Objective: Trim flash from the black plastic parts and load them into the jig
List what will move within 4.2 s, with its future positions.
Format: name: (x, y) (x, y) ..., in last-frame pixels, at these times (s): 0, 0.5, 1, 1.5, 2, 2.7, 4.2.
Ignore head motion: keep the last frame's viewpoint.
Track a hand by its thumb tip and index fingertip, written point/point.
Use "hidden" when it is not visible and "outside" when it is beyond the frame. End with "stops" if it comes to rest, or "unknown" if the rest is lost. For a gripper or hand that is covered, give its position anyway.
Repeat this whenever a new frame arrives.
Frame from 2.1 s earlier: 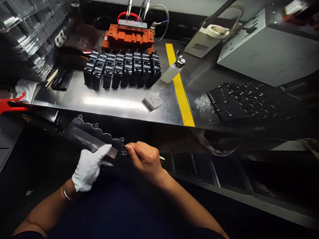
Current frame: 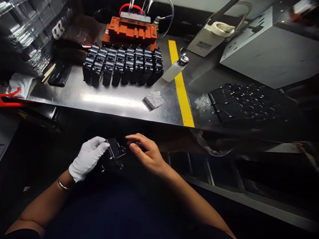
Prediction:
black plastic part: (114, 153) (116, 167) (116, 171) (117, 172) (116, 168) (116, 171) (117, 170)
thin trimming knife: (140, 145) (139, 157) (136, 162) (139, 156) (135, 155) (137, 158) (142, 165)
left hand: (112, 143)/(110, 148) (116, 151)/(114, 155) (116, 154)/(114, 160) (116, 156)/(115, 160) (113, 153)/(112, 158) (116, 155)/(114, 160) (117, 156)/(113, 161)
right hand: (130, 146)/(125, 140) (129, 161)/(119, 153) (128, 163)/(117, 155) (130, 151)/(123, 153) (126, 154)/(124, 161) (127, 158)/(126, 164) (135, 187)/(134, 176)

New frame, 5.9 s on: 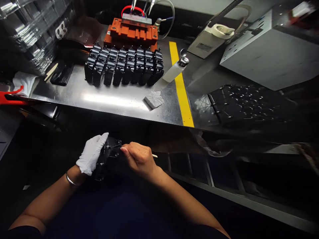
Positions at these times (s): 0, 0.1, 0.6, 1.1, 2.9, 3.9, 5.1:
black plastic part: (108, 157) (109, 156) (115, 160) (108, 147) (166, 69) stops
black plastic part: hidden hidden hidden hidden (233, 107) (117, 132) (111, 130)
thin trimming knife: (137, 151) (136, 152) (139, 163) (134, 157) hidden hidden (140, 112)
folded gray wiping cloth: (154, 100) (154, 100) (154, 100) (154, 100) (154, 100) (126, 104) (118, 103)
left hand: (109, 133)/(107, 145) (109, 134)/(106, 145) (111, 138)/(109, 144) (102, 127)/(103, 133) (129, 139)/(123, 138) (107, 117)/(123, 127) (100, 111)/(118, 124)
right hand: (124, 148)/(124, 154) (124, 151)/(124, 158) (130, 169)/(134, 178) (113, 169)/(119, 156) (237, 118)/(244, 119) (122, 114)/(122, 104) (116, 117)/(115, 107)

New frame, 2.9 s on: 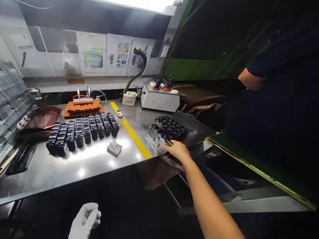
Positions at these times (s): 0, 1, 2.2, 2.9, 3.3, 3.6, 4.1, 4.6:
black plastic part: (159, 138) (96, 196) (88, 197) (90, 196) (83, 195) (94, 195) (94, 198) (96, 198)
thin trimming knife: hidden hidden (102, 170) (112, 167) (123, 155) (108, 166) (107, 171) (108, 177)
folded gray wiping cloth: (115, 149) (90, 164) (80, 169) (90, 164) (108, 150) (105, 151) stops
left hand: (99, 209)/(96, 207) (72, 190)/(91, 194) (64, 186)/(87, 192) (68, 188)/(88, 192) (58, 190)/(79, 189) (83, 203)/(77, 186) (80, 201)/(77, 187) (80, 203)/(76, 188)
right hand: (164, 145)/(168, 144) (88, 178)/(86, 167) (83, 184)/(79, 173) (93, 174)/(89, 164) (108, 153)/(111, 143) (98, 163)/(100, 165) (91, 170)/(95, 173) (93, 176)/(96, 180)

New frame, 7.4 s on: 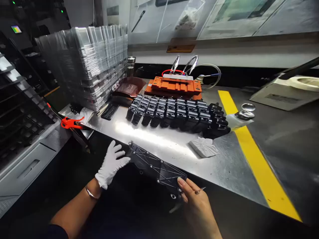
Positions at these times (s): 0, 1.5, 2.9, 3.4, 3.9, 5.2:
black plastic part: (157, 170) (127, 168) (117, 152) (119, 155) (131, 170) (142, 200)
thin trimming knife: (189, 199) (169, 194) (164, 199) (163, 188) (158, 206) (180, 186)
left hand: (129, 158)/(123, 145) (131, 178)/(131, 175) (124, 156)/(120, 148) (131, 164)/(125, 152) (134, 163)/(133, 159) (146, 203)/(149, 198)
right hand: (171, 178)/(169, 182) (153, 187)/(153, 172) (157, 192)/(152, 187) (157, 183)/(153, 176) (151, 206)/(145, 199) (172, 178)/(163, 175)

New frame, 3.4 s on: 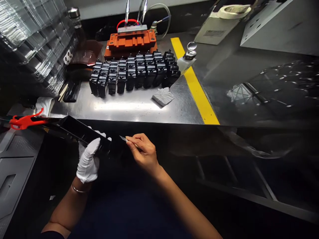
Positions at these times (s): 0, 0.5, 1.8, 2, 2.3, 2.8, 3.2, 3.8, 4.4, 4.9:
black plastic part: (86, 134) (105, 143) (120, 162) (119, 163) (119, 164) (122, 154) (126, 156) (121, 157) (129, 172) (124, 163)
thin trimming knife: (135, 144) (132, 161) (146, 136) (150, 143) (155, 148) (159, 151) (160, 151) (159, 154) (159, 154) (156, 154)
left hand: (100, 138)/(93, 128) (105, 136)/(105, 132) (122, 163)/(127, 157) (123, 161)/(124, 153) (124, 161)/(126, 154) (123, 164)/(113, 144) (126, 171)/(118, 146) (119, 163)/(114, 149) (116, 170)/(123, 161) (118, 169)/(120, 151)
right hand: (129, 143)/(125, 139) (128, 164)/(121, 161) (138, 133)/(132, 134) (136, 139)/(130, 138) (136, 145)/(133, 144) (135, 160)/(150, 158) (137, 167)/(153, 161) (147, 153)/(150, 159) (145, 155)/(154, 164) (141, 183)/(148, 164)

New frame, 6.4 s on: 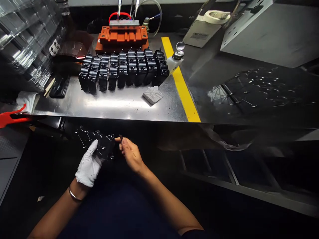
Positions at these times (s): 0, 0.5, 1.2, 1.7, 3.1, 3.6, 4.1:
black plastic part: (98, 143) (101, 147) (101, 148) (103, 149) (104, 151) (108, 154) (112, 137)
thin trimming knife: (123, 140) (126, 145) (129, 149) (132, 162) (136, 159) (151, 146) (146, 140)
left hand: (98, 141)/(104, 138) (101, 145)/(105, 140) (100, 146)/(106, 144) (104, 157)/(106, 138) (105, 153)/(106, 138) (106, 152)/(112, 154) (102, 153)/(107, 150)
right hand: (119, 143)/(113, 142) (118, 146)/(117, 143) (121, 148)/(118, 146) (119, 187)/(128, 175) (119, 178)/(134, 169) (133, 153)/(136, 142) (132, 138)/(132, 132)

